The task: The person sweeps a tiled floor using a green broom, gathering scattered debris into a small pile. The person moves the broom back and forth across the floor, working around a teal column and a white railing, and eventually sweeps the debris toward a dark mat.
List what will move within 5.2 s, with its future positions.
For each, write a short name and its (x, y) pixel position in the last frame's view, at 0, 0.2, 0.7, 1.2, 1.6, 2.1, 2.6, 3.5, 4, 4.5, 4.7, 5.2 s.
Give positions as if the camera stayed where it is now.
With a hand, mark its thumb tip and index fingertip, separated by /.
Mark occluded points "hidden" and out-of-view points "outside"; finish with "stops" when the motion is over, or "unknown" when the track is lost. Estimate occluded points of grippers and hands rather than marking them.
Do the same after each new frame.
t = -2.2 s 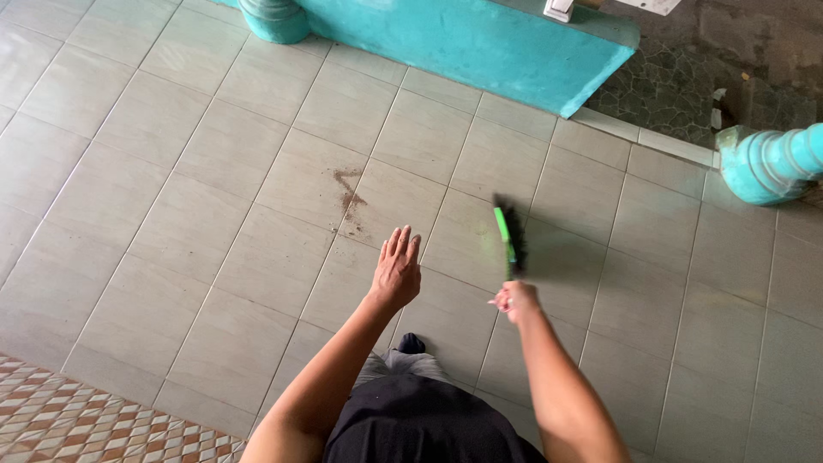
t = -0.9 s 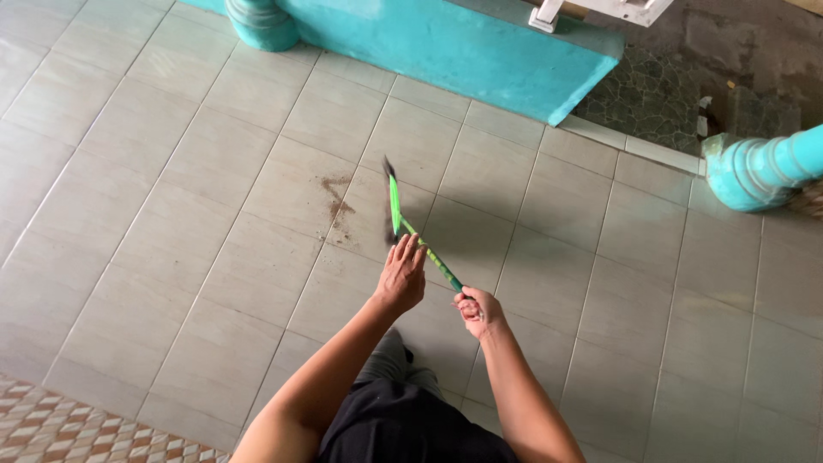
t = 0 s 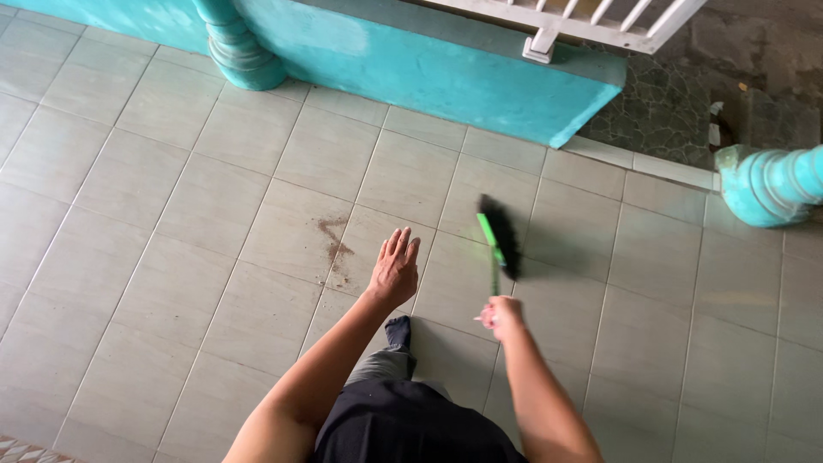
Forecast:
green broom with black bristles: (495, 248) (416, 223) (457, 160) (533, 157) (406, 144) (506, 93) (431, 122) (392, 122) (271, 84) (347, 70) (320, 82) (265, 27)
left hand: (412, 268)/(416, 238) (402, 256)/(405, 226) (402, 228)/(402, 198) (416, 191)/(410, 163) (427, 172)/(418, 146) (438, 140)/(427, 115) (411, 154)/(395, 133) (361, 146)/(341, 126) (319, 133)/(301, 113) (306, 128)/(287, 109) (301, 128)/(281, 109) (293, 88)/(274, 68)
right hand: (488, 298)/(493, 302) (438, 280)/(439, 285) (479, 235)/(478, 237) (528, 200)/(533, 202) (474, 173)/(475, 179) (523, 133)/(524, 134) (461, 162)/(465, 163) (412, 152)/(414, 153) (373, 105)/(369, 105) (385, 97)/(386, 96) (365, 112)/(368, 111) (350, 58)/(347, 59)

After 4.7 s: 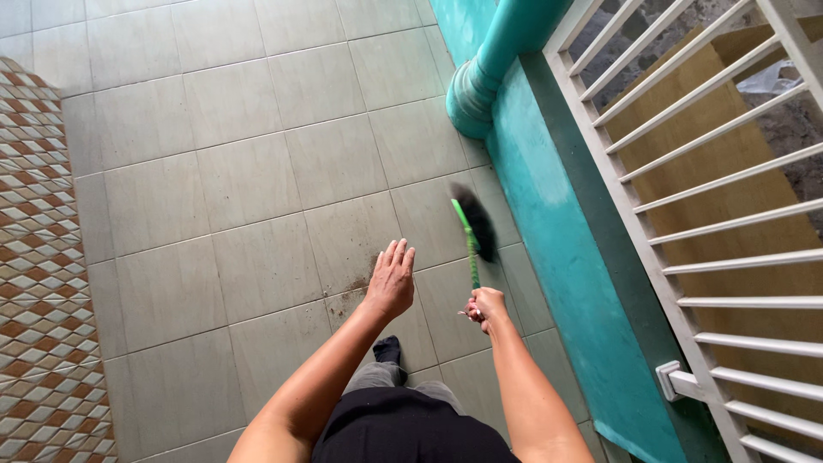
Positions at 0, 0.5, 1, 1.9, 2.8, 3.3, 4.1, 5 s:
green broom with black bristles: (472, 234) (483, 160) (486, 157) (482, 130) (486, 164) (427, 98) (441, 108) (441, 106)
left hand: (404, 277)/(410, 248) (437, 244)/(442, 214) (472, 208)/(468, 181) (478, 199)/(462, 176) (473, 199)/(456, 174) (453, 170)/(436, 145) (411, 169)/(391, 147) (438, 161)/(412, 147)
right hand: (474, 292)/(476, 295) (511, 251)/(511, 243) (533, 207)/(531, 202) (520, 170)/(523, 172) (502, 195)/(507, 196) (499, 143)/(503, 147) (457, 142)/(462, 141) (452, 130)/(457, 129)

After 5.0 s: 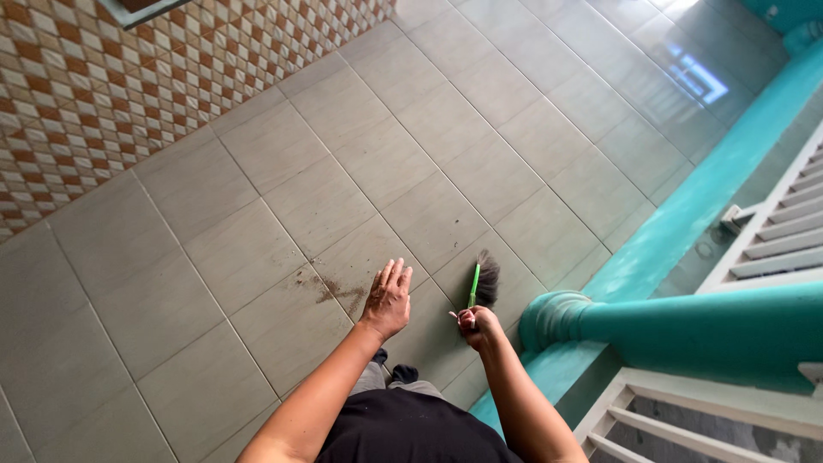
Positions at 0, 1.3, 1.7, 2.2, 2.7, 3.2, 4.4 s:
green broom with black bristles: (480, 282) (350, 229) (229, 329) (277, 376) (322, 282) (219, 381) (177, 397)
left hand: (405, 297)/(407, 267) (320, 344)/(306, 316) (274, 383)/(252, 358) (248, 414)/(222, 392) (246, 427)/(221, 403) (245, 432)/(222, 405) (194, 460)/(165, 438)
right hand: (465, 303)/(466, 306) (400, 298)/(401, 300) (329, 359)/(328, 362) (346, 378)/(346, 381) (355, 354)/(358, 353) (313, 406)/(313, 412) (274, 415)/(273, 419)

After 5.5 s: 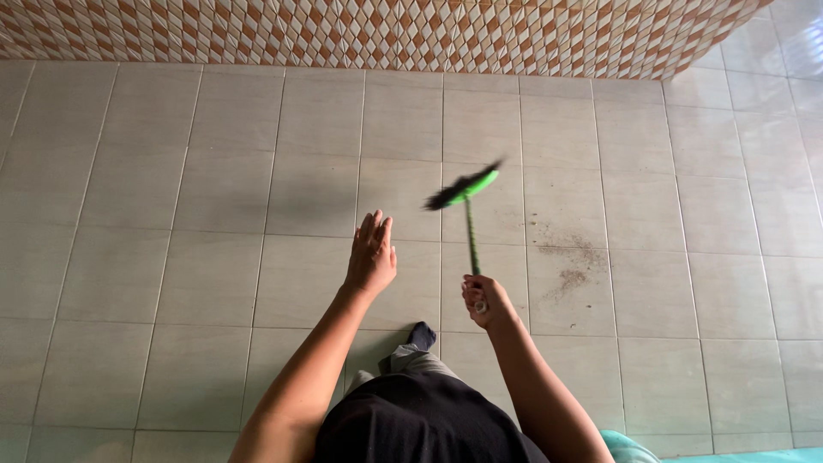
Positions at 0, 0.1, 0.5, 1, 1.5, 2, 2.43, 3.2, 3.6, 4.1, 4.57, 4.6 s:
green broom with black bristles: (467, 198) (435, 194) (388, 214) (531, 183) (424, 127) (490, 143) (543, 102) (516, 92) (601, 48) (515, 28) (634, 67) (639, 63)
left hand: (392, 249)/(387, 219) (396, 242)/(391, 213) (412, 249)/(410, 220) (433, 229)/(434, 200) (446, 159)/(451, 129) (435, 127)/(441, 99) (435, 111)/(441, 83) (479, 68)/(488, 43) (515, 41)/(523, 16) (542, 30)/(551, 6) (556, 28)/(567, 3) (557, 28)/(567, 3)
right hand: (468, 278)/(472, 283) (457, 270)/(461, 274) (449, 259)/(446, 262) (500, 253)/(500, 254) (460, 193)/(456, 193) (502, 191)/(501, 191) (500, 165)/(497, 169) (530, 138)/(528, 138) (556, 99)/(557, 100) (545, 83)/(539, 82) (592, 109)/(592, 108) (593, 106)/(593, 106)

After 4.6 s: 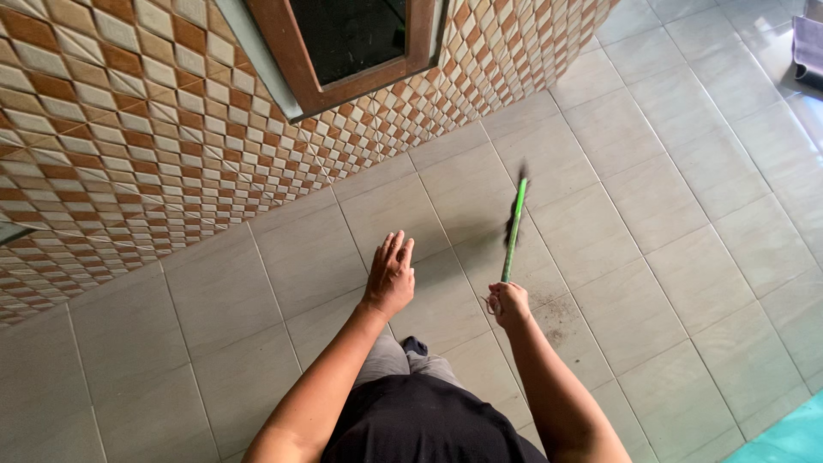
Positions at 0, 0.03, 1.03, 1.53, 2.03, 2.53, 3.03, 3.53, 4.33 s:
green broom with black bristles: (516, 221) (518, 216) (446, 161) (475, 119) (435, 145) (506, 123) (461, 91) (595, 91) (566, 73)
left hand: (410, 271)/(408, 239) (411, 269)/(409, 237) (390, 166)/(394, 137) (410, 139)/(419, 112) (418, 130)/(428, 105) (422, 124)/(433, 99) (460, 88)/(472, 64) (515, 56)/(526, 30) (541, 46)/(552, 22)
right hand: (493, 284)/(492, 285) (492, 281)/(492, 283) (467, 209)/(466, 209) (461, 180)/(461, 181) (468, 190)/(462, 188) (477, 178)/(477, 179) (491, 143)/(487, 142) (554, 129)/(553, 129) (578, 123)/(577, 122)

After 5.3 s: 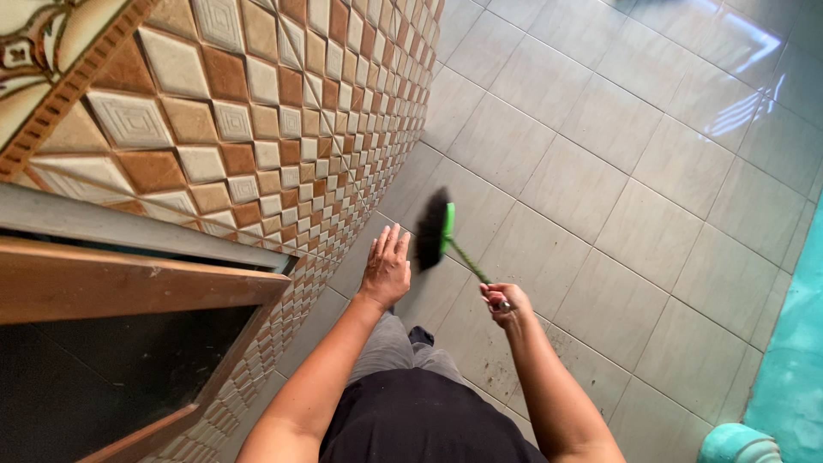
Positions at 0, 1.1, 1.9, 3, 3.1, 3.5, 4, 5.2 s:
green broom with black bristles: (445, 235) (433, 162) (430, 118) (467, 74) (462, 80) (519, 94) (512, 57) (627, 105)
left hand: (405, 263)/(404, 232) (417, 173)/(423, 145) (424, 147)/(430, 118) (477, 85)/(482, 56) (481, 86)/(486, 59) (469, 91)/(474, 64) (483, 87)/(493, 60) (558, 129)/(578, 112)
right hand: (486, 281)/(480, 283) (464, 209)/(461, 211) (458, 176)/(456, 177) (494, 127)/(492, 131) (495, 132)/(492, 136) (524, 146)/(522, 147) (515, 122)/(512, 125) (590, 185)/(591, 188)

